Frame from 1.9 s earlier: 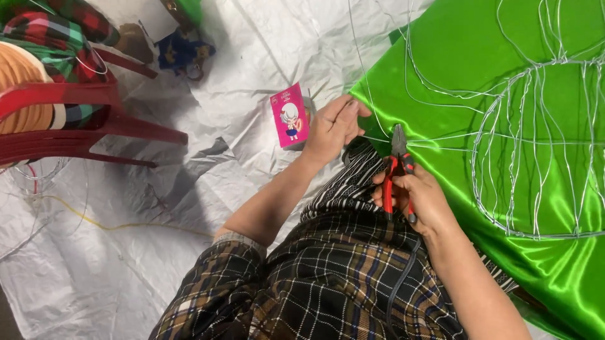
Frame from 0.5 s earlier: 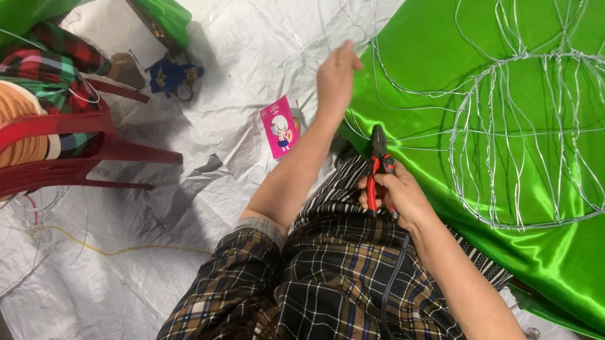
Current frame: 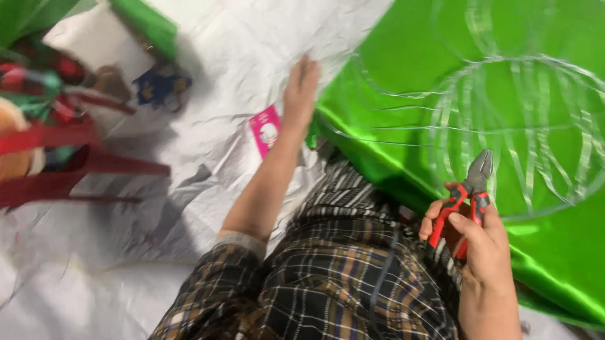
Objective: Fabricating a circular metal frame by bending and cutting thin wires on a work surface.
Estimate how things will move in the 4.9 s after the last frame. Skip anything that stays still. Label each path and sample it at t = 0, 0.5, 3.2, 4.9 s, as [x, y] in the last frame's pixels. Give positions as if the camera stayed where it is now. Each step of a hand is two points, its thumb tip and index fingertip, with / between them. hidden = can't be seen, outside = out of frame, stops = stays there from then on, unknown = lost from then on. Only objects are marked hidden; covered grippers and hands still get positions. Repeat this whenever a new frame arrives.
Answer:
red-handled pliers: [469, 194] [602, 221] [559, 266] [559, 266]
long thin silver wire: hidden hidden outside [407, 216]
left hand: [315, 68]/[305, 57] [313, 114]/[288, 88] [483, 319]/[511, 296] [457, 41]/[486, 44]
right hand: [453, 220]/[452, 185] [555, 229]/outside outside unknown

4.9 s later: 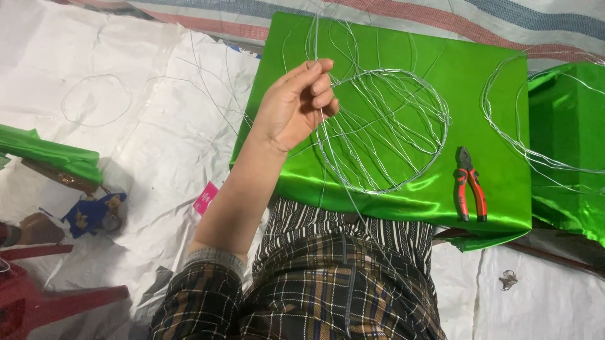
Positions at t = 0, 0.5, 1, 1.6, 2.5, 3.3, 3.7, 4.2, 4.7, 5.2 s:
long thin silver wire: [342, 182] [358, 154] [431, 190] [453, 185] [333, 183] [260, 215] [263, 209] [264, 219] [263, 230] [243, 202]
left hand: [313, 67]/[329, 63] [338, 51]/[352, 50] [430, 222]/[430, 225] [394, 277]/[397, 274] [183, 185]/[192, 171] [167, 158]/[183, 136] [157, 150]/[188, 148] [161, 165]/[195, 201] [172, 177]/[209, 211] [112, 154]/[159, 183]

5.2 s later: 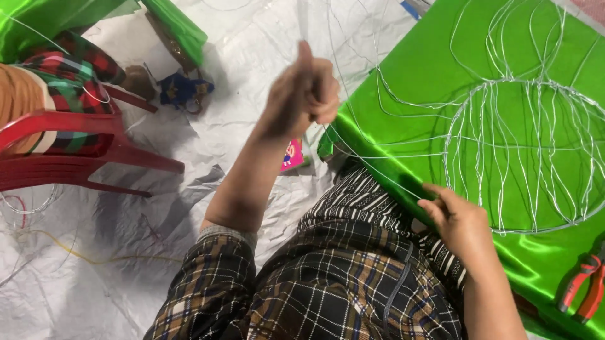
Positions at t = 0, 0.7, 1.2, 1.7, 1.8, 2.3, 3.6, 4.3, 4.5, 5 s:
long thin silver wire: [359, 158] [355, 139] [348, 138] [342, 135] [343, 135] [343, 136] [335, 147] [348, 145] [344, 147] [339, 151]
left hand: [298, 49]/[311, 100] [287, 47]/[309, 95] [272, 61]/[296, 97] [256, 76]/[282, 104] [256, 76]/[282, 105] [263, 80]/[288, 111] [266, 62]/[282, 96] [311, 90]/[319, 122] [285, 69]/[302, 99] [260, 39]/[257, 14]
right hand: [427, 201]/[427, 183] [425, 163]/[440, 161] [429, 165]/[444, 166] [421, 150]/[461, 178] [426, 151]/[457, 176] [437, 152]/[456, 163] [351, 148]/[341, 141] [355, 146]/[349, 146] [355, 150]/[351, 150] [356, 153]/[350, 147]

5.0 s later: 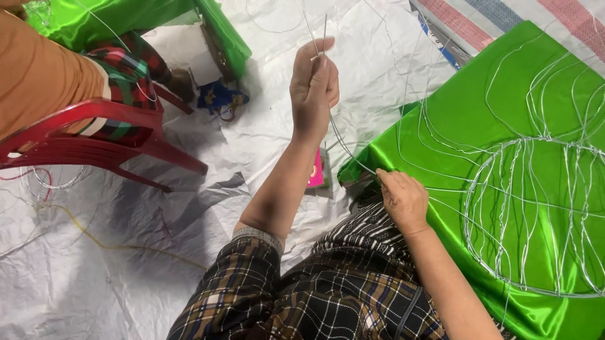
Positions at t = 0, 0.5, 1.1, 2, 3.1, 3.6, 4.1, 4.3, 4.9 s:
long thin silver wire: [374, 173] [379, 173] [381, 176] [382, 176] [390, 175] [394, 176] [399, 173] [400, 169] [362, 155]
left hand: [325, 62]/[328, 40] [309, 53]/[317, 44] [292, 48]/[299, 39] [305, 40]/[322, 30] [283, 35]/[291, 43] [286, 32]/[303, 28] [290, 34]/[311, 17] [295, 30]/[308, 40] [282, 34]/[288, 41]
right hand: [385, 178]/[380, 171] [387, 177]/[386, 173] [388, 179]/[387, 178] [389, 179]/[387, 172] [418, 186]/[410, 175] [417, 184]/[407, 174] [422, 184]/[417, 176] [421, 179]/[415, 173] [367, 166]/[369, 145]

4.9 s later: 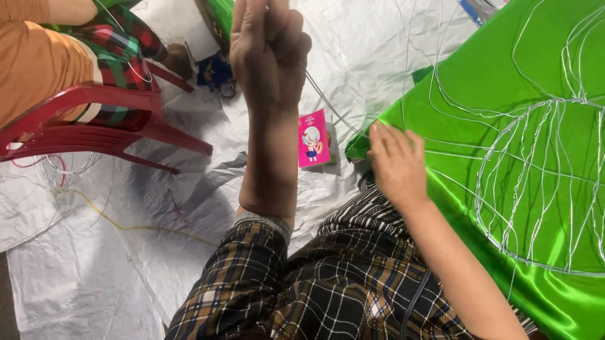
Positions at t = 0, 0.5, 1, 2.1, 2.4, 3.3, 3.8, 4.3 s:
long thin silver wire: [364, 135] [377, 151] [392, 156] [416, 153] [433, 162] [441, 174] stops
left hand: outside/[269, 7] outside outside [388, 108]/[398, 136] [377, 103]/[385, 133] [365, 105]/[375, 133] [362, 103]/[376, 130] [360, 107]/[380, 129]
right hand: [372, 145]/[374, 122] [390, 149]/[383, 140] [411, 157]/[402, 148] [415, 154]/[412, 152] [462, 187]/[464, 177] [478, 195]/[477, 197] [486, 200]/[482, 200] [487, 197]/[484, 198]

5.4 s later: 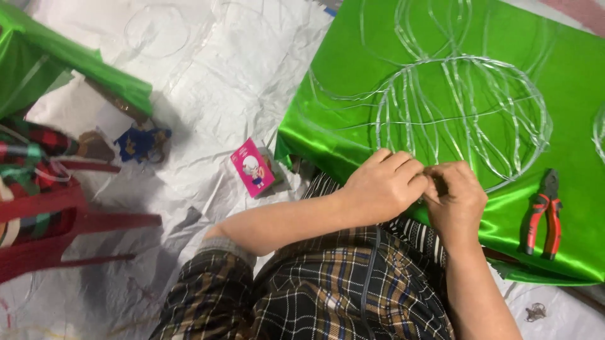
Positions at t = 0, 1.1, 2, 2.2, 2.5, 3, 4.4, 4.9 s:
red-handled pliers: [546, 205] outside [431, 202] [435, 197] [439, 192] [441, 191] [389, 249] [463, 265]
long thin silver wire: [423, 172] [434, 163] [434, 160] [436, 166] [438, 168] [438, 168] [391, 231] [432, 254]
left hand: [419, 178]/[419, 176] [424, 157]/[420, 154] [421, 150]/[422, 155] [421, 159]/[423, 162] [424, 163]/[424, 165] [423, 165]/[423, 165] [379, 268]/[406, 240] [397, 259]/[443, 241]
right hand: [423, 174]/[425, 175] [581, 256]/[590, 234] [409, 236]/[411, 220] [416, 230]/[417, 218] [414, 219]/[421, 216] [416, 214]/[422, 209] [397, 260]/[380, 243] [461, 291]/[443, 268]

